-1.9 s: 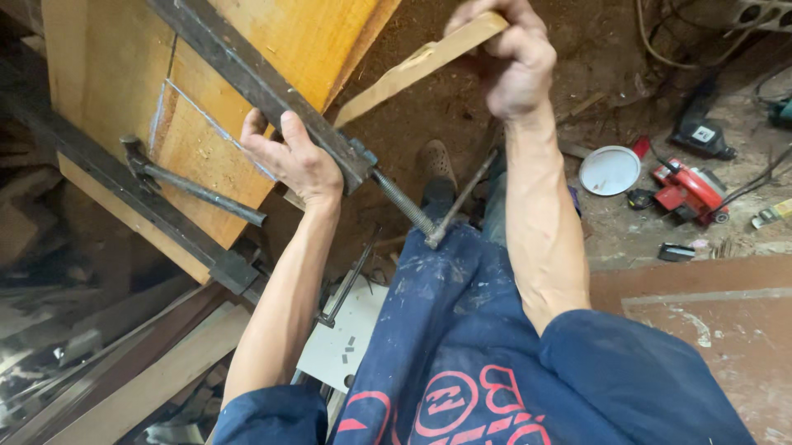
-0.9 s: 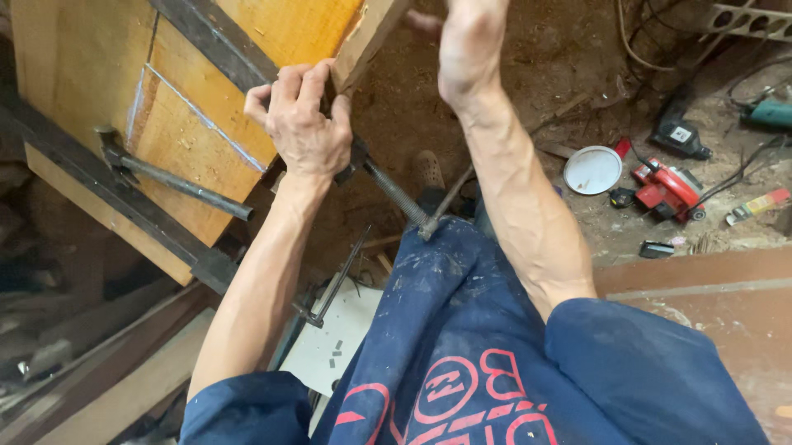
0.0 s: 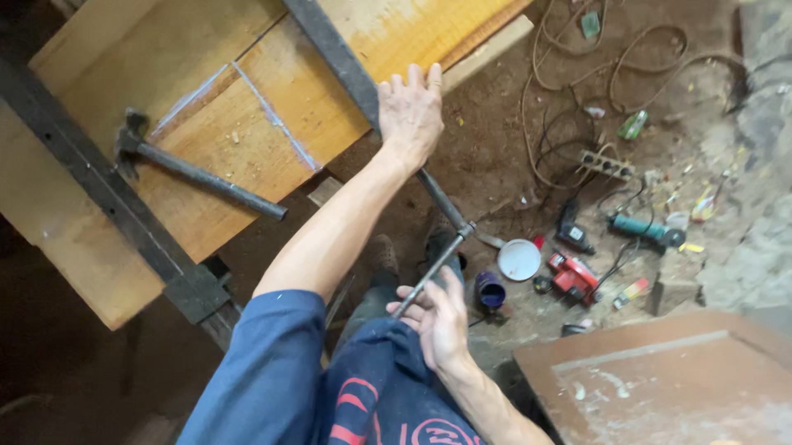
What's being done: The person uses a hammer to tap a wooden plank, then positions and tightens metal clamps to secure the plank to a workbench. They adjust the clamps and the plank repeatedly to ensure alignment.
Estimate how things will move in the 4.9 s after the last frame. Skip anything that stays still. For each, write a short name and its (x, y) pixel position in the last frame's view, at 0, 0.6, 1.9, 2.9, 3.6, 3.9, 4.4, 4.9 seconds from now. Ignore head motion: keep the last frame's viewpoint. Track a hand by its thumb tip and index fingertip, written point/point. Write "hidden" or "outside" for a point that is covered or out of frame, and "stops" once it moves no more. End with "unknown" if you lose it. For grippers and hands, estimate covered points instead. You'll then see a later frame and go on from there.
narrow wooden strip: (480, 58) (474, 56) (517, 56) (554, 37) (524, 45) (476, 66) stops
long steel bar clamp: (337, 56) (360, 45) (368, 59) (393, 72) (394, 94) (373, 68) outside (341, 13)
metal clamp handle rod: (431, 273) (446, 235) (510, 223) (510, 223) (510, 223) (510, 223) (459, 231) (511, 240)
left hand: (421, 105)/(431, 65) (446, 79)/(447, 69) (448, 110)/(461, 78) (421, 132)/(433, 134) (430, 130)/(435, 135) (428, 127)/(431, 131) (419, 110)/(421, 116) (418, 116)/(417, 118)
right hand: (433, 286)/(432, 270) (404, 241)/(410, 232) (514, 119)/(560, 112) (505, 64)/(502, 67) (479, 73)/(476, 65) (485, 91)/(486, 88) (462, 221)/(435, 220) (562, 257)/(551, 221)

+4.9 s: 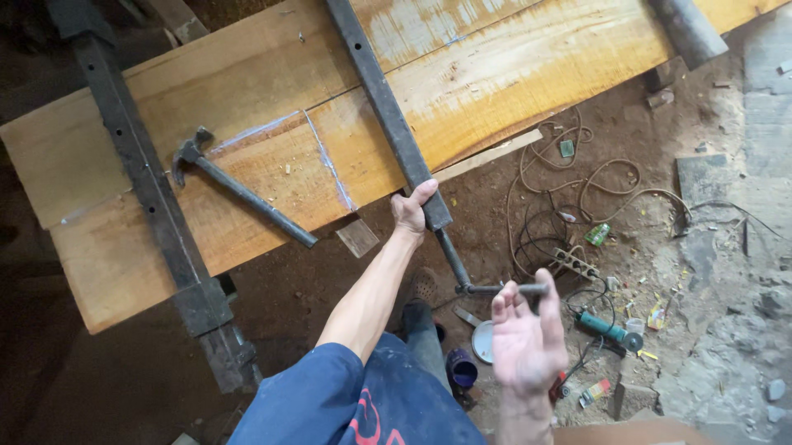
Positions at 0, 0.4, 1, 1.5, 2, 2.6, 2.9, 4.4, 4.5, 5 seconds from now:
long steel bar clamp: (385, 99) (384, 99) (391, 116) (373, 115) (362, 140) (380, 149) (387, 136) (386, 174) (384, 173) (401, 177)
metal clamp handle rod: (502, 289) (476, 281) (453, 315) (478, 295) (429, 317) hidden hidden hidden hidden hidden
left hand: (431, 182)/(427, 185) (427, 181)/(425, 184) (431, 179)/(428, 180) (415, 182)/(411, 179) (402, 191)/(400, 191) (411, 185)/(409, 184) (419, 182)/(416, 182) (420, 189)/(422, 194) (421, 191)/(423, 196) (431, 188)/(430, 191)
right hand: (546, 303)/(536, 274) (515, 243)/(501, 247) (460, 341)/(436, 344) (528, 281)/(506, 260) (422, 302)/(421, 282) (429, 266)/(444, 271) (435, 265)/(446, 271) (447, 280)/(461, 268) (448, 281)/(458, 275) (464, 277)/(459, 275)

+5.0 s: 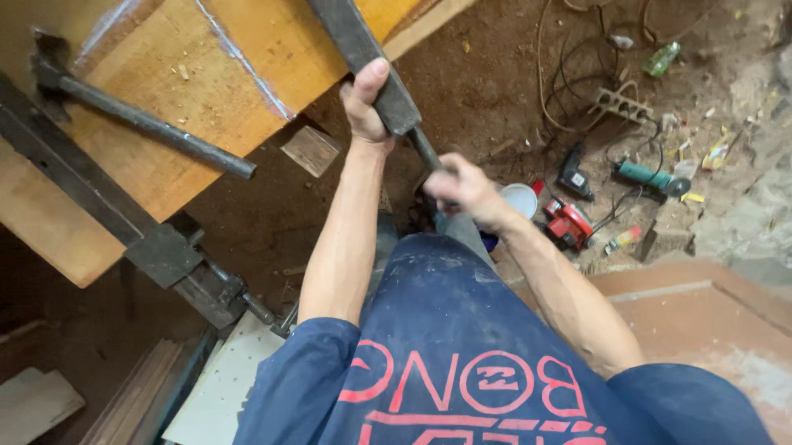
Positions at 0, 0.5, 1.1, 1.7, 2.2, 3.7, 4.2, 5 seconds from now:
long steel bar clamp: (353, 40) (314, 33) (274, 89) (274, 89) (274, 89) (412, 39) (382, 41) outside
metal clamp handle rod: hidden (432, 134) (432, 134) (455, 153) (566, 115) (550, 185) (487, 173) (431, 187)
left hand: (377, 65)/(383, 65) (363, 79)/(388, 75) (445, 185)/(443, 191) (471, 166)/(469, 177) (532, 149)/(525, 156) (389, 19)/(390, 23) (374, 27)/(376, 47) (378, 37)/(360, 58)
right hand: (439, 181)/(438, 174) (487, 219)/(483, 219) (465, 184)/(467, 183) (470, 169)/(469, 165) (570, 129)/(566, 133) (654, 184)/(641, 179) (534, 158)/(508, 159) (372, 212)/(374, 208)

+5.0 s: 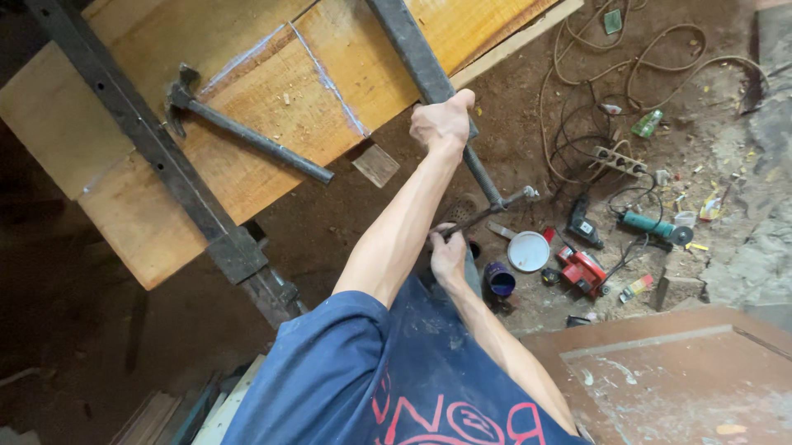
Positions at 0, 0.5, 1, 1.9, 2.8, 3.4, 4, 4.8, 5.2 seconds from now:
long steel bar clamp: (418, 56) (417, 38) (414, 44) (407, 50) (414, 29) (412, 30) (412, 8) (384, 73) (384, 73)
metal clamp handle rod: (483, 215) (494, 223) (515, 217) (510, 200) (484, 213) (471, 221) (492, 211) (490, 224) (480, 237)
left hand: (467, 98)/(446, 112) (471, 95)/(448, 108) (467, 98)/(444, 107) (460, 99)/(441, 108) (470, 99)/(449, 106) (459, 103)/(441, 108) (471, 97)/(451, 101) (484, 179)/(490, 167) (519, 179)/(524, 170)
right hand: (433, 235)/(434, 232) (484, 233)/(485, 225) (530, 203)/(533, 220) (536, 165)/(541, 161) (452, 204)/(450, 218) (439, 216)/(441, 228) (462, 225)/(473, 233) (467, 239)/(468, 225) (461, 238)/(466, 231)

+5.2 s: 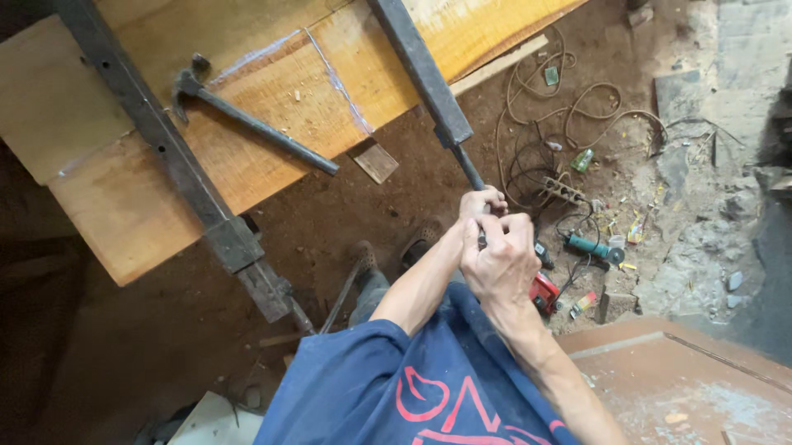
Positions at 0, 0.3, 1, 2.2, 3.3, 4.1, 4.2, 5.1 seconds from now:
metal clamp handle rod: (483, 229) (501, 214) (534, 188) (510, 207) (483, 203) hidden hidden (528, 184)
left hand: (499, 199)/(503, 192) (471, 194)/(476, 200) (496, 192)/(491, 209) (466, 180)/(501, 202) (486, 169)/(492, 189) (490, 195)/(484, 212) (489, 201)/(481, 215) (498, 189)/(477, 210)
right hand: (471, 223)/(475, 217) (461, 189)/(465, 184) (608, 119)/(606, 131) (510, 162)/(506, 171) (473, 217)/(477, 208) (469, 204)/(464, 202) (469, 204)/(463, 200) (566, 128)/(562, 128)

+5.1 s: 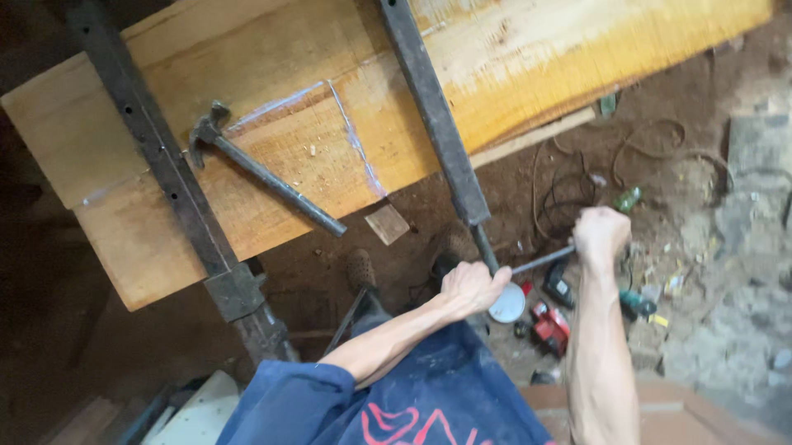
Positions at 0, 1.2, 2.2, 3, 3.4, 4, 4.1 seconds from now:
metal clamp handle rod: (542, 260) hidden (487, 350) (498, 296) (545, 275) (548, 266) (546, 268)
left hand: (509, 273)/(485, 285) (527, 257)/(523, 280) (515, 248)/(515, 259) (500, 232)/(501, 261) (502, 257)/(495, 278) (500, 266)/(490, 281) (498, 270)/(491, 286)
right hand: (588, 209)/(584, 208) (489, 252)/(483, 256) (480, 359)/(488, 362) (560, 279)/(549, 264) (633, 240)/(625, 226) (627, 216)/(616, 210) (624, 213)/(612, 208)

